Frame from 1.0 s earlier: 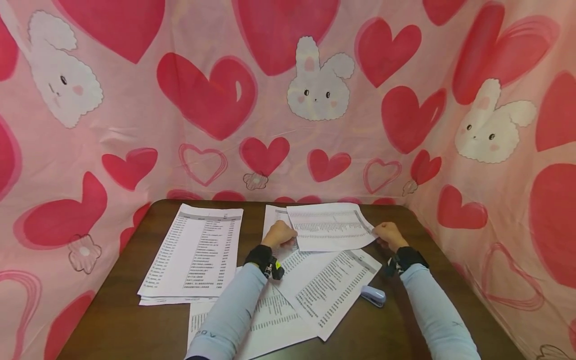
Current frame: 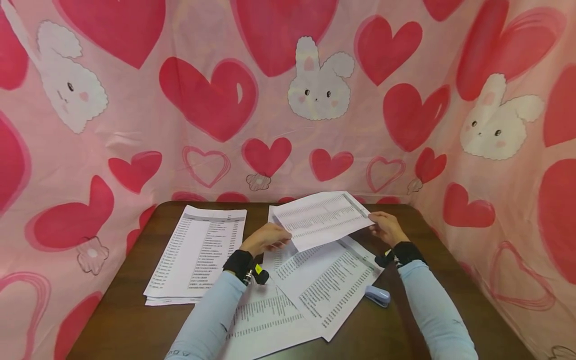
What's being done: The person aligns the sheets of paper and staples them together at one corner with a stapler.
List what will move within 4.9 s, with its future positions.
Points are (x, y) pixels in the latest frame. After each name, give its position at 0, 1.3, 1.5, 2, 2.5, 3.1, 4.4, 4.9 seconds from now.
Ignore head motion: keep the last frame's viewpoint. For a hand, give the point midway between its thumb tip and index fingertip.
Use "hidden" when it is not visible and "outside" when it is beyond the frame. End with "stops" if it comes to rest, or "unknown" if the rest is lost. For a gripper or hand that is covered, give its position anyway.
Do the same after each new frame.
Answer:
printed paper sheet: (323, 219) (296, 220) (290, 225) (277, 230) (265, 229) (253, 233) (215, 237) (204, 242)
left hand: (286, 239) (273, 258) (275, 267) (269, 280) (247, 268) (213, 253) (165, 266) (152, 270)
right hand: (367, 216) (337, 199) (330, 199) (311, 195) (300, 194) (286, 195) (249, 192) (236, 197)

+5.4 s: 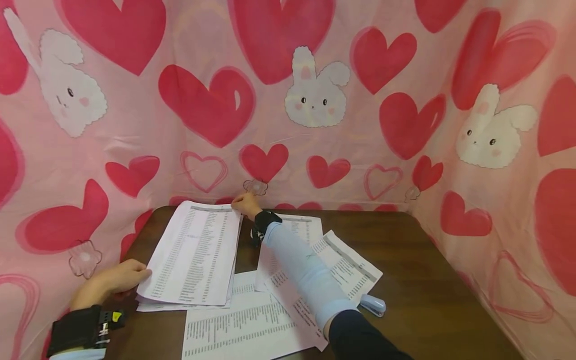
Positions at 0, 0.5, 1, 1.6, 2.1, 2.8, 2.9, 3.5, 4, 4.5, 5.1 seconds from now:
printed paper sheet: (308, 295) (308, 295) (308, 295) (308, 295) (308, 295) (308, 295) (308, 295) (308, 295) (308, 295) (315, 281) (314, 280)
left hand: (143, 282) (145, 287) (143, 284) (174, 256) (243, 240) (279, 248) (282, 249) (286, 259) stops
right hand: (226, 206) (229, 213) (232, 212) (254, 207) (325, 222) (367, 253) (367, 255) (372, 267) (373, 269) (374, 269) (370, 262)

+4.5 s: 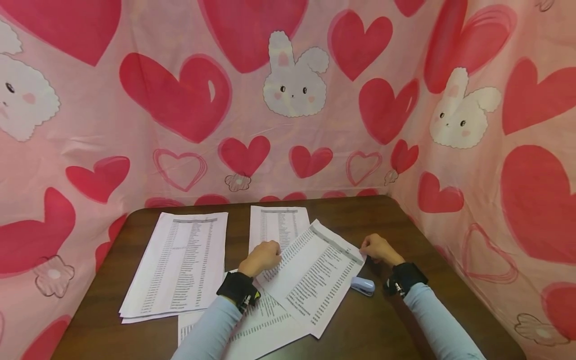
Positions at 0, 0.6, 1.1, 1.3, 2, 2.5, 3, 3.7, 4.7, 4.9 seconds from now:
printed paper sheet: (311, 276) (311, 274) (308, 269) (306, 267) (299, 256) (282, 252) (268, 245) (238, 244) (189, 251) (181, 252)
left hand: (275, 260) (275, 256) (272, 250) (270, 249) (260, 246) (242, 242) (223, 240) (190, 248) (140, 262) (129, 265)
right hand: (360, 254) (357, 248) (354, 240) (353, 235) (345, 222) (327, 215) (308, 205) (277, 199) (229, 199) (221, 201)

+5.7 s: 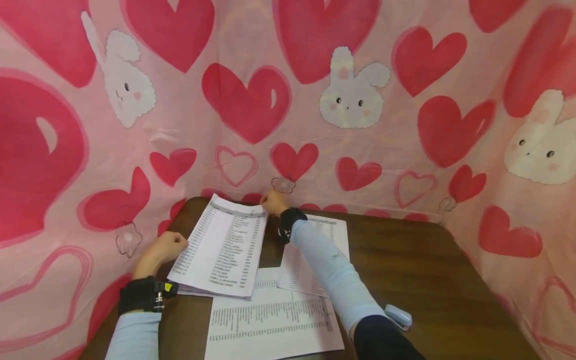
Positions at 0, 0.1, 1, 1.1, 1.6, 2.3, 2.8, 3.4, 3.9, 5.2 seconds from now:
printed paper sheet: (221, 246) (222, 247) (233, 248) stops
printed paper sheet: (305, 259) (305, 259) (305, 259) (305, 259) (305, 259) (305, 259) (327, 248) (329, 247) (330, 246) (276, 234)
right hand: (257, 206) (257, 206) (272, 204) (282, 201) (332, 215) (349, 243) (348, 252) (347, 249) (349, 246) (305, 230)

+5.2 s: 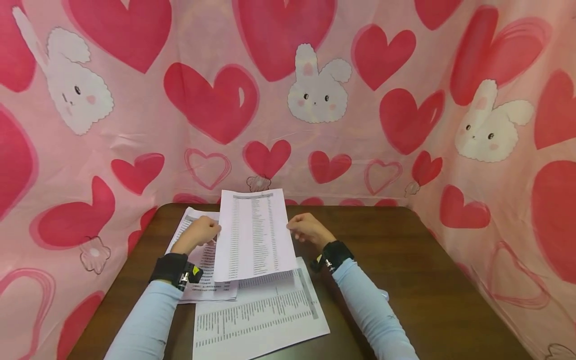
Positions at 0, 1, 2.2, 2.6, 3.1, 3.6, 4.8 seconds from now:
printed paper sheet: (255, 234) (232, 234) (209, 249) (206, 252) (212, 244) stops
left hand: (213, 235) (185, 236) (164, 245) (164, 245) (164, 239) (205, 217) (266, 266)
right hand: (283, 228) (261, 227) (238, 245) (236, 247) (239, 247) (274, 236) (305, 262)

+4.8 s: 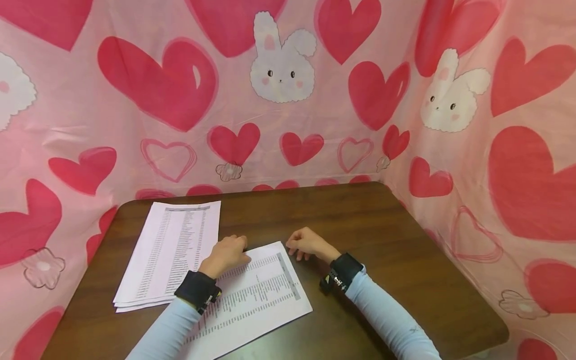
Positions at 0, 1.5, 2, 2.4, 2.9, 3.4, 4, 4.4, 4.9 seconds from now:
printed paper sheet: (243, 299) (259, 259) (266, 249) (267, 242) (241, 236) (209, 232) (177, 237) (172, 244) (174, 248)
left hand: (242, 257) (229, 225) (231, 223) (228, 219) (199, 214) (164, 211) (132, 220) (127, 228) (129, 232)
right hand: (282, 249) (298, 242) (301, 233) (301, 219) (275, 209) (243, 202) (214, 206) (206, 214) (205, 217)

